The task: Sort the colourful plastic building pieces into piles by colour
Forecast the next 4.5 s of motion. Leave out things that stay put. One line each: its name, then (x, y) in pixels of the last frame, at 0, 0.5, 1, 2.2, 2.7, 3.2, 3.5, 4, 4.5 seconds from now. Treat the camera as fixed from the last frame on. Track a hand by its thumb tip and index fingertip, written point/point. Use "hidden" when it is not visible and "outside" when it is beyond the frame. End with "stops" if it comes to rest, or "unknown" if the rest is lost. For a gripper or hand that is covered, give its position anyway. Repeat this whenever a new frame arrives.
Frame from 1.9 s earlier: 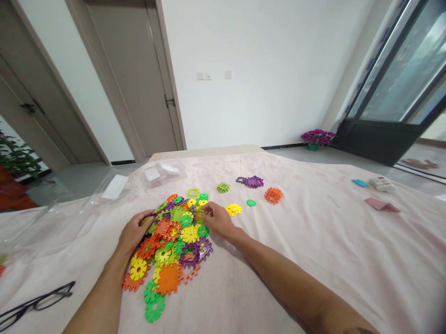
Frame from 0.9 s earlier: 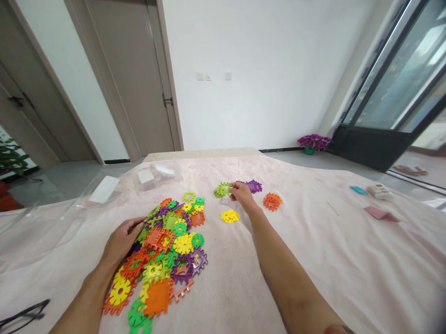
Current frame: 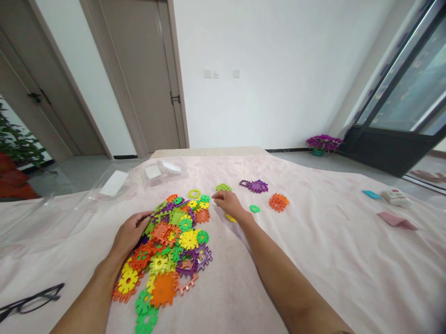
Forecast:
orange square piece: (202, 216) (201, 216) (247, 194) (268, 202) (268, 202) hidden hidden hidden hidden
purple toothed piece: hidden hidden (194, 220) (197, 217) (229, 191) (254, 186) stops
right hand: (216, 201)/(213, 200) (201, 220)/(204, 208) (250, 189)/(245, 188) (198, 225)/(195, 220) (231, 192)/(230, 186) (254, 190)/(251, 185) (245, 194)/(247, 194) (259, 198)/(256, 197) (216, 201)/(212, 200)

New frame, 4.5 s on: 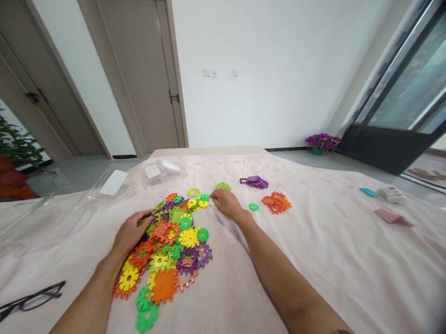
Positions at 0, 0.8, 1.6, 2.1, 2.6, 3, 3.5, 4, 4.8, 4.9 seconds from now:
small yellow flower piece: (203, 204) (205, 205) (232, 210) hidden hidden hidden hidden hidden hidden hidden
large yellow flower piece: (189, 238) (189, 238) (189, 238) (188, 238) (193, 232) (212, 217) hidden hidden hidden hidden
small green flower piece: (203, 235) (203, 235) (203, 235) (203, 235) (203, 235) (203, 235) (203, 235) (214, 224) (252, 203) (252, 203)
right hand: (215, 199)/(211, 199) (206, 206)/(205, 207) (229, 199)/(225, 199) (192, 242)/(197, 229) (201, 226)/(201, 225) (214, 210)/(214, 211) (214, 224)/(211, 218) (215, 224)/(212, 220) (215, 207)/(213, 206) (208, 211)/(207, 209)

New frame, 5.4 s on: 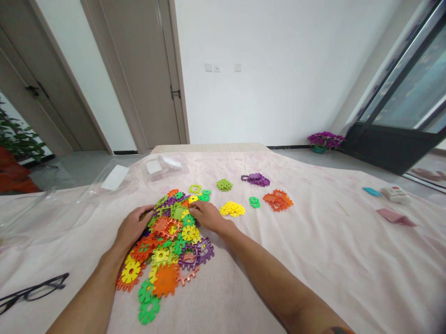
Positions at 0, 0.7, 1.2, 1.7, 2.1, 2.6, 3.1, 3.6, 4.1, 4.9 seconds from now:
purple square frame piece: (194, 208) (196, 207) (237, 187) (261, 181) hidden hidden hidden hidden hidden hidden
purple square frame piece: (205, 249) (205, 249) (205, 249) (205, 249) (202, 236) (198, 219) (198, 217) (235, 187) (250, 180) (252, 182)
large orange square piece: (167, 279) (167, 279) (167, 279) (167, 279) (166, 266) (165, 252) (164, 240) (169, 233) (174, 227) (174, 227)
left hand: (153, 211)/(155, 207) (154, 211)/(155, 207) (153, 211)/(155, 207) (186, 227)/(191, 212) (208, 263)/(221, 246) (191, 213)/(198, 201) (173, 299)/(185, 258) (181, 224)/(185, 209) (142, 209)/(145, 204) (146, 211)/(147, 204)
right hand: (191, 210)/(190, 213) (197, 210)/(189, 201) (239, 186)/(240, 180) (259, 183)/(263, 176) (243, 183)/(242, 178) (206, 210)/(205, 211) (203, 217)/(203, 214) (237, 187)/(235, 185) (242, 185)/(240, 181) (205, 212)/(206, 210)

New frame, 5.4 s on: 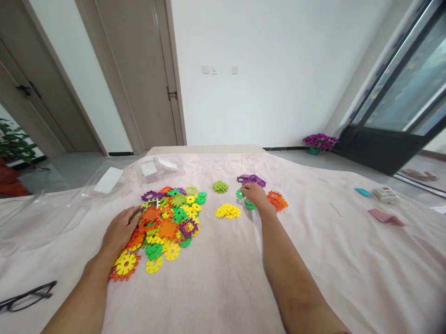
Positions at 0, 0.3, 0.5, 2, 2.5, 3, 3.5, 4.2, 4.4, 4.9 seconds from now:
purple square frame piece: (187, 228) (187, 228) (187, 228) (194, 221) (207, 200) (248, 181) hidden hidden hidden hidden
yellow flower piece: hidden hidden hidden hidden hidden (196, 211) (196, 211) (199, 204) (215, 198) hidden
right hand: (244, 191)/(241, 194) (239, 191)/(235, 191) (215, 204)/(213, 204) (201, 222)/(191, 215) (209, 201)/(208, 201) (244, 182)/(246, 178) (200, 214)/(197, 206) (207, 203)/(202, 203) (220, 198)/(214, 196) (213, 205)/(208, 205)

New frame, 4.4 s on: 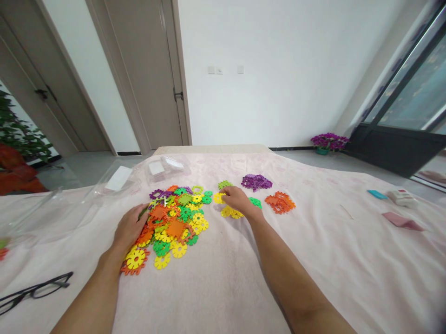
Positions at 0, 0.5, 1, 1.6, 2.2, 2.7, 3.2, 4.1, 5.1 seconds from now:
small green flower piece: hidden hidden hidden hidden hidden (194, 211) (200, 205) (246, 194) (246, 194)
pile of orange pieces: (280, 202) (280, 202) (280, 202) (280, 202) (280, 202) (280, 202) (280, 202) (290, 203) (288, 200)
right hand: (226, 198)/(219, 196) (219, 204)/(214, 204) (206, 217)/(202, 216) (210, 211)/(204, 211) (204, 211)/(198, 213) (194, 217)/(194, 210) (200, 206)/(202, 204) (268, 193)/(268, 193) (254, 182)/(250, 178)

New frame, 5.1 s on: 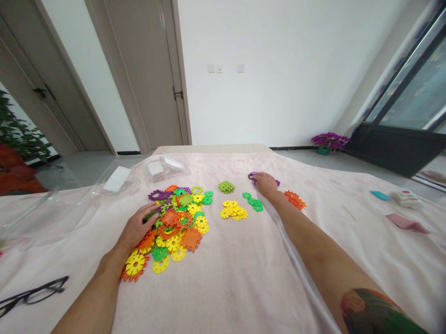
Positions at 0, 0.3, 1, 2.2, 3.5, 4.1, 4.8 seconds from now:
small green flower piece: (208, 194) (208, 194) (219, 194) hidden hidden hidden hidden
yellow flower piece: (201, 223) (201, 223) (201, 223) (201, 223) (201, 222) (212, 206) hidden
right hand: (255, 182)/(251, 179) (216, 197)/(212, 193) (222, 191)/(218, 190) (207, 203)/(205, 203) (204, 220)/(209, 215) (216, 207)/(217, 204) (186, 223)/(185, 208)

